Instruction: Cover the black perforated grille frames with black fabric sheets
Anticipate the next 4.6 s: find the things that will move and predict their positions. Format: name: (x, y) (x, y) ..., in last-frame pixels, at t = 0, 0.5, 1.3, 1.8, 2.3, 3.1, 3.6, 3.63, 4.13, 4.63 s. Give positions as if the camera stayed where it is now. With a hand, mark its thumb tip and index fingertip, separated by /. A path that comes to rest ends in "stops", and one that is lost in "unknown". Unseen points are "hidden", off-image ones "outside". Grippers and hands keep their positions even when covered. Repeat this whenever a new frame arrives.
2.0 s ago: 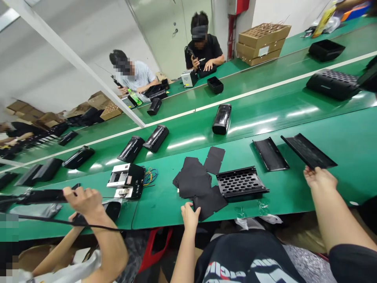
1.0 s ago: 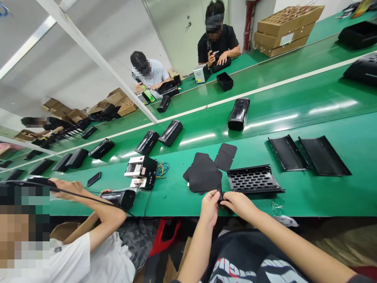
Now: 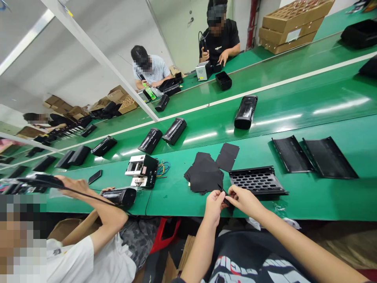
black fabric sheet: (226, 200) (228, 202) (274, 166) (259, 177) (249, 195) (247, 196) (252, 184) (252, 184) (252, 182) (253, 178)
left hand: (225, 193)/(222, 197) (227, 194)/(223, 196) (211, 196)/(206, 202) (242, 196)/(234, 177) (232, 185)/(236, 182) (226, 185)/(231, 183) (237, 175)/(237, 177) (236, 175)/(237, 176) (232, 180)/(231, 178) (224, 178)/(219, 172)
right hand: (227, 197)/(229, 199) (230, 193)/(231, 200) (294, 163)/(293, 163) (274, 172)/(273, 173) (279, 174)/(255, 175) (267, 185)/(257, 174) (266, 178)/(271, 180) (267, 178)/(271, 179) (267, 177)/(274, 179) (278, 171)/(280, 176)

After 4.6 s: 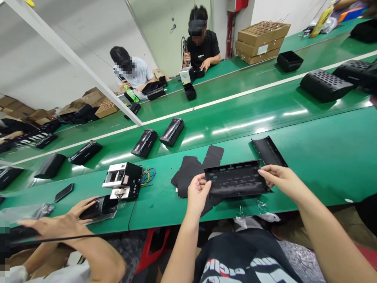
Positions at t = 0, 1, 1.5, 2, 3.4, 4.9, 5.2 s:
black perforated grille frame: (237, 179) (278, 145) (286, 148) (293, 151) stops
black fabric sheet: (237, 181) (277, 146) (285, 149) (293, 151) stops
black fabric sheet: hidden (206, 196) (207, 198) (210, 198) (255, 166) (237, 186) (238, 184)
left hand: (211, 183)/(206, 177) (197, 197)/(192, 190) (197, 206)/(194, 205) (203, 199)/(203, 202) (198, 203)/(197, 203) (223, 182)/(224, 184) (223, 184)/(221, 181)
right hand: (258, 172)/(261, 175) (292, 157)/(296, 163) unknown

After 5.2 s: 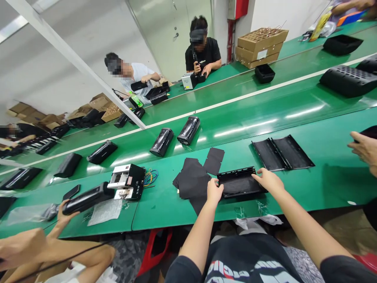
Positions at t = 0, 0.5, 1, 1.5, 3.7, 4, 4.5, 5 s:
black perforated grille frame: (239, 182) (238, 182) (239, 181) (240, 181) (319, 152) stops
black fabric sheet: (238, 186) (238, 185) (239, 182) (240, 183) (319, 152) stops
black fabric sheet: hidden hidden hidden hidden (209, 195) (210, 194) (215, 194) (256, 173)
left hand: (223, 186)/(221, 182) (221, 182)/(219, 179) (216, 186)/(207, 172) (210, 187)/(202, 172) (203, 199)/(197, 197) (213, 196)/(202, 186) (214, 195)/(213, 193) (201, 197)/(200, 201)
right hand: (252, 175)/(256, 177) (251, 177)/(255, 176) (257, 170)/(257, 171) (261, 172)/(261, 167) unknown

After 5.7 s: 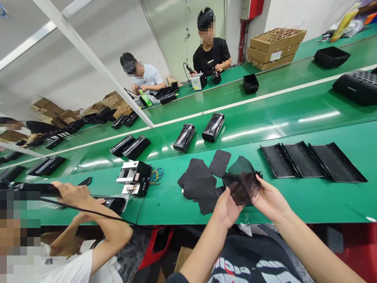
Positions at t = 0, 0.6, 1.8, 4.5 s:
black perforated grille frame: (244, 184) (244, 184) (243, 184) (341, 185)
black fabric sheet: (242, 181) (240, 188) (243, 187) (341, 185)
left hand: (229, 187)/(235, 183) (216, 184)/(220, 180) (223, 186)/(221, 184) (205, 204)/(203, 206)
right hand: (254, 176)/(249, 172) (256, 178)/(251, 177) (257, 179)/(262, 184) (280, 181)/(279, 175)

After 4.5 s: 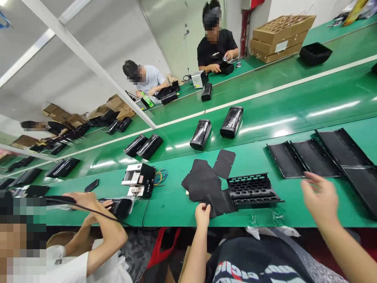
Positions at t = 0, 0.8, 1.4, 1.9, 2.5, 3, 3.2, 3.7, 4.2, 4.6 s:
black fabric sheet: (220, 203) (230, 199) (271, 171) (242, 183) (232, 192) (233, 193) (236, 193) (239, 195) (243, 199) (250, 192)
left hand: (210, 206)/(208, 208) (220, 197)/(215, 200) (210, 199)/(205, 204) (227, 187)/(226, 179) (219, 194)/(221, 193) (214, 190)/(217, 185) (219, 191)/(219, 184) (223, 193)/(220, 182) (227, 194)/(225, 183) (234, 183)/(234, 183)
right hand: (290, 183)/(288, 176) (236, 194)/(238, 199) (284, 169)/(283, 170) (255, 177)/(252, 177) (245, 182)/(239, 185) (250, 183)/(244, 179) (256, 183)/(249, 178) (260, 186)/(253, 179) (260, 188)/(256, 188) (266, 186)/(263, 187)

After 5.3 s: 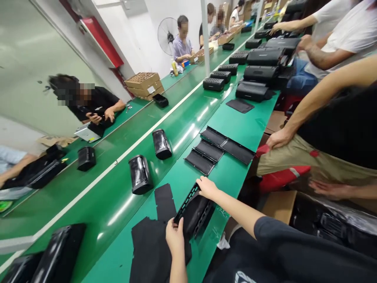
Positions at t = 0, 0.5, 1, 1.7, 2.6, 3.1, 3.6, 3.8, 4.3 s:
black perforated grille frame: (191, 206) (180, 226) (178, 256) (178, 273) (223, 180) (229, 183) (235, 185) stops
black fabric sheet: (194, 212) (192, 219) (194, 235) (195, 243) (225, 178) (229, 181) (235, 185) stops
black fabric sheet: hidden hidden hidden hidden (173, 260) (178, 259) (178, 264) (177, 266) (174, 274)
left hand: (181, 219)/(176, 221) (174, 232)/(174, 236) (177, 245)/(175, 242) (169, 270)/(156, 244) (171, 265)/(165, 256) outside outside (177, 282)/outside outside
right hand: (199, 194)/(197, 186) (202, 193)/(199, 190) (198, 206)/(199, 201) (202, 201)/(205, 200) (240, 186)/(246, 184) unknown

